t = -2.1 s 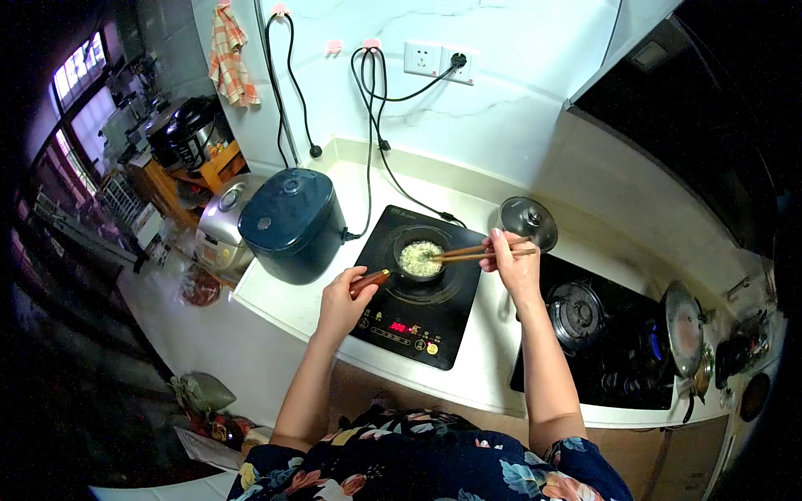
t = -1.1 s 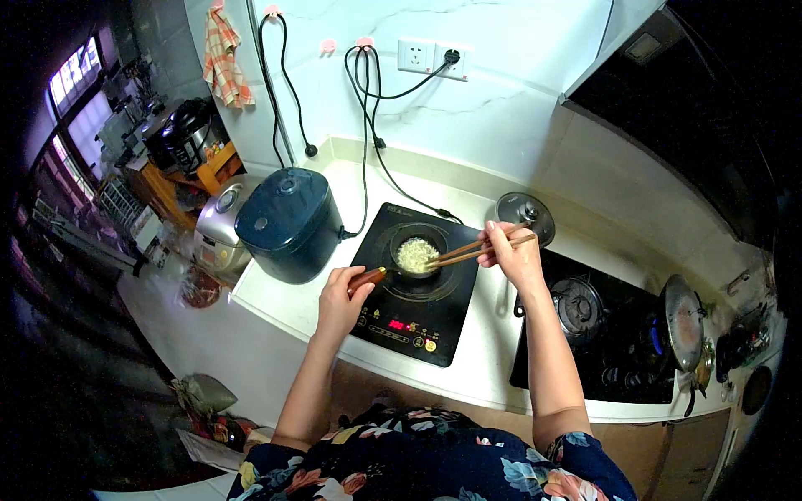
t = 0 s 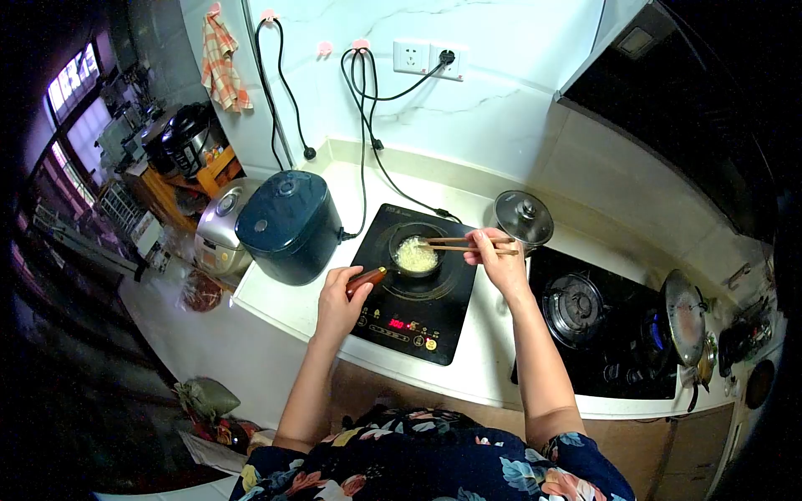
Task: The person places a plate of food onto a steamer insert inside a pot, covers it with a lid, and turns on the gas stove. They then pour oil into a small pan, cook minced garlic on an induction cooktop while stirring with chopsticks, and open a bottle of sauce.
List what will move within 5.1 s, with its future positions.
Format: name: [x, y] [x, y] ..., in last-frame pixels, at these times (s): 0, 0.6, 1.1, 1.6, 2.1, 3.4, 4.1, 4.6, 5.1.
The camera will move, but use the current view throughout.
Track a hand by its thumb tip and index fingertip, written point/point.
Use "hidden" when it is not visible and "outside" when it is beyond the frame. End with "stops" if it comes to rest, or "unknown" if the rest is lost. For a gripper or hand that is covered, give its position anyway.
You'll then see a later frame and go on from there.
pair of wooden chopsticks: [469, 244] [462, 255] [451, 248] [466, 245] [475, 249] [472, 263] [487, 274] [489, 278] [479, 254]
right hand: [477, 231]/[470, 239] [464, 242]/[461, 248] [458, 234]/[453, 241] [475, 232]/[468, 237] [481, 235]/[474, 244] [480, 250]/[471, 256] [504, 264]/[491, 266] [510, 271]/[497, 273] [521, 257]/[502, 255]

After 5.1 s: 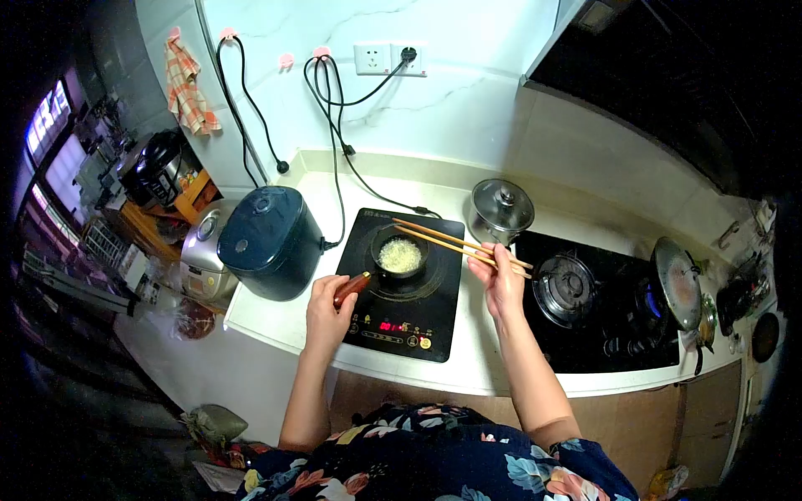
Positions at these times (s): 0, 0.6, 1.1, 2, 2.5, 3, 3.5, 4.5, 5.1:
pair of wooden chopsticks: [461, 247] [415, 245] [416, 245] stops
left hand: [352, 295]/[345, 280] [352, 298]/[345, 280] [353, 297]/[343, 277] [430, 365]/[436, 352] [499, 414]/[501, 412] [613, 420]/[621, 411] [651, 358]/[657, 348] unknown
right hand: [503, 245]/[484, 245] [462, 249]/[439, 251] [452, 250]/[441, 255] [496, 382]/[474, 384] [528, 427]/[515, 427] [581, 476]/[572, 475] [587, 480]/[576, 483] outside outside

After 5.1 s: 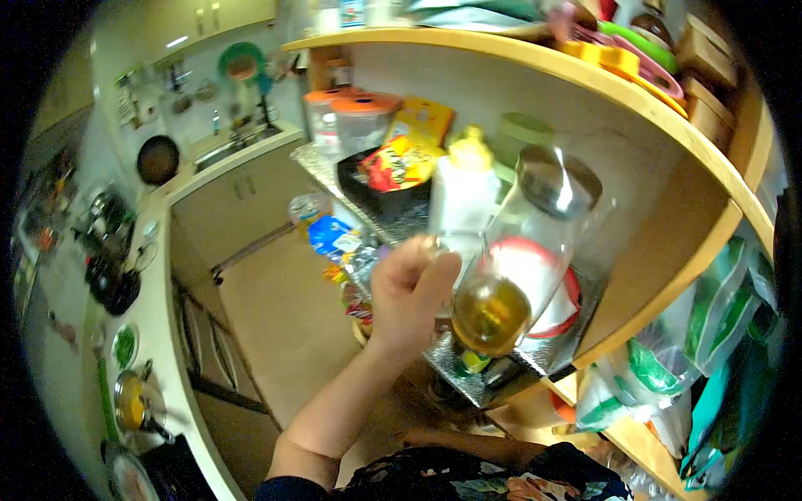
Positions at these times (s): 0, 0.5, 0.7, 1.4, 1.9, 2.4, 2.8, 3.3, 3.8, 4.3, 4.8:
glass oil pitcher with metal lid: [516, 261] outside outside [531, 288] [555, 247] [531, 257] [531, 257] [531, 257] hidden hidden hidden
large sauce bottle with green cap: hidden hidden hidden hidden hidden [431, 381] [444, 381] [362, 433] outside hidden hidden
left hand: [446, 251]/[445, 273] outside outside [471, 263]/[478, 279] [541, 224]/[518, 238] [409, 378]/[406, 369] [434, 377]/[439, 368] [372, 433]/[361, 428] outside outside unknown
right hand: [395, 444]/[403, 442] [362, 478]/[370, 472] [338, 490]/[344, 481] [399, 466]/[405, 461] [417, 473]/[423, 469] [429, 481]/[431, 478] [436, 476]/[433, 473] [426, 437]/[427, 441] outside unknown

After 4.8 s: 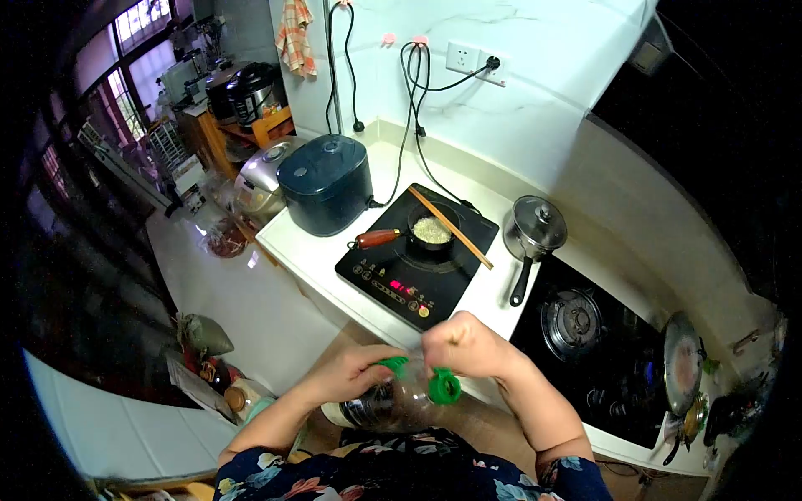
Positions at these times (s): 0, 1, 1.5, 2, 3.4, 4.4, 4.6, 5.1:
large sauce bottle with green cap: [388, 401] [382, 275] [385, 269] [382, 268] [379, 260] stops
left hand: [390, 374]/[403, 356] [386, 234]/[377, 229] [400, 227]/[390, 225] [401, 223]/[390, 221] [402, 216]/[390, 216] stops
right hand: [415, 359]/[427, 372] [470, 356]/[471, 356] stops

